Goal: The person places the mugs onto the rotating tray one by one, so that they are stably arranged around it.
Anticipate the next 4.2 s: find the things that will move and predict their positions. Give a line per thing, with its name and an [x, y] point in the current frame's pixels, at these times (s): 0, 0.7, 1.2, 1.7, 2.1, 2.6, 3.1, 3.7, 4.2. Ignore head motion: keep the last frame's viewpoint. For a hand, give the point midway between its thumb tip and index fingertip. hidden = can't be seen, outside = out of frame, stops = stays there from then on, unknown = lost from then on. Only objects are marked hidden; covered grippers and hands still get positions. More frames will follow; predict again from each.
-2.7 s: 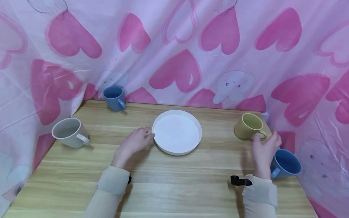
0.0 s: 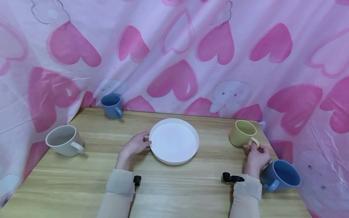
yellow-green mug: [243, 133] [241, 133] [240, 132] [240, 132] [240, 132] [232, 126] [212, 120] [192, 121] [180, 122]
right hand: [256, 142] [252, 141] [247, 142] [248, 142] [249, 140] [242, 136] [223, 129] [203, 129] [192, 126]

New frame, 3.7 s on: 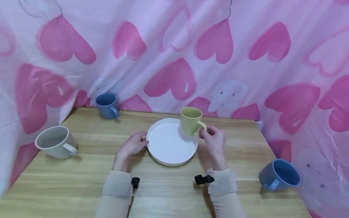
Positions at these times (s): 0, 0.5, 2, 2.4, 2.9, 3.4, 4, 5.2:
yellow-green mug: [191, 121] [179, 122] [174, 120] stops
right hand: [202, 129] [190, 126] [187, 123] [195, 119] [220, 126] [259, 142] [288, 173] [271, 185]

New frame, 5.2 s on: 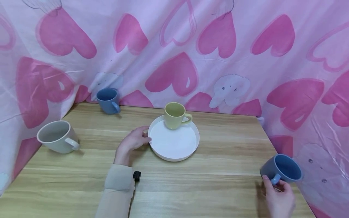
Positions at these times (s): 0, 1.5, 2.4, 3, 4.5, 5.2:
blue mug: [281, 170] [271, 140] [221, 121] [207, 119] [190, 123] [188, 121]
right hand: [273, 181] [273, 159] [229, 136] [214, 134] [197, 136] [199, 132]

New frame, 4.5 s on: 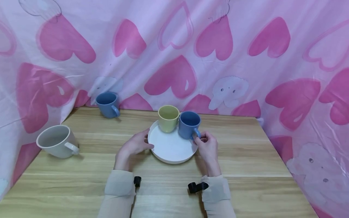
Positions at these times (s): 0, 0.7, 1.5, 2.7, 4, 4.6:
left hand: [154, 139] [153, 138] [144, 136] [87, 135] unknown

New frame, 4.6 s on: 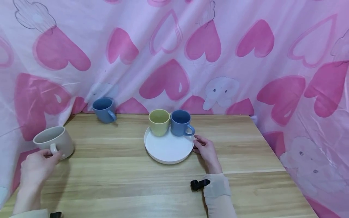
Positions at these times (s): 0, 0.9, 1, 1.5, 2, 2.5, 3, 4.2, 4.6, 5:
light gray mug: [54, 142] [73, 134] [78, 135] [105, 133] [127, 136] [151, 140] [169, 139] [186, 141] stops
left hand: [57, 154] [66, 148] [70, 149] [96, 150] [118, 153] [142, 159] [160, 156] [174, 154] [174, 156] [177, 158]

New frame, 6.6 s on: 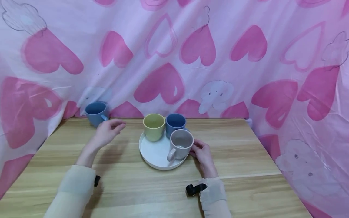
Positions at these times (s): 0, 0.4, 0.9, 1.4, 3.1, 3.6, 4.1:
blue mug: [98, 113] [98, 113] [98, 113] [97, 112] [92, 113] [101, 115] [110, 123]
left hand: [123, 124] [101, 115] [101, 119] [107, 122] [90, 122] [95, 129] [99, 138]

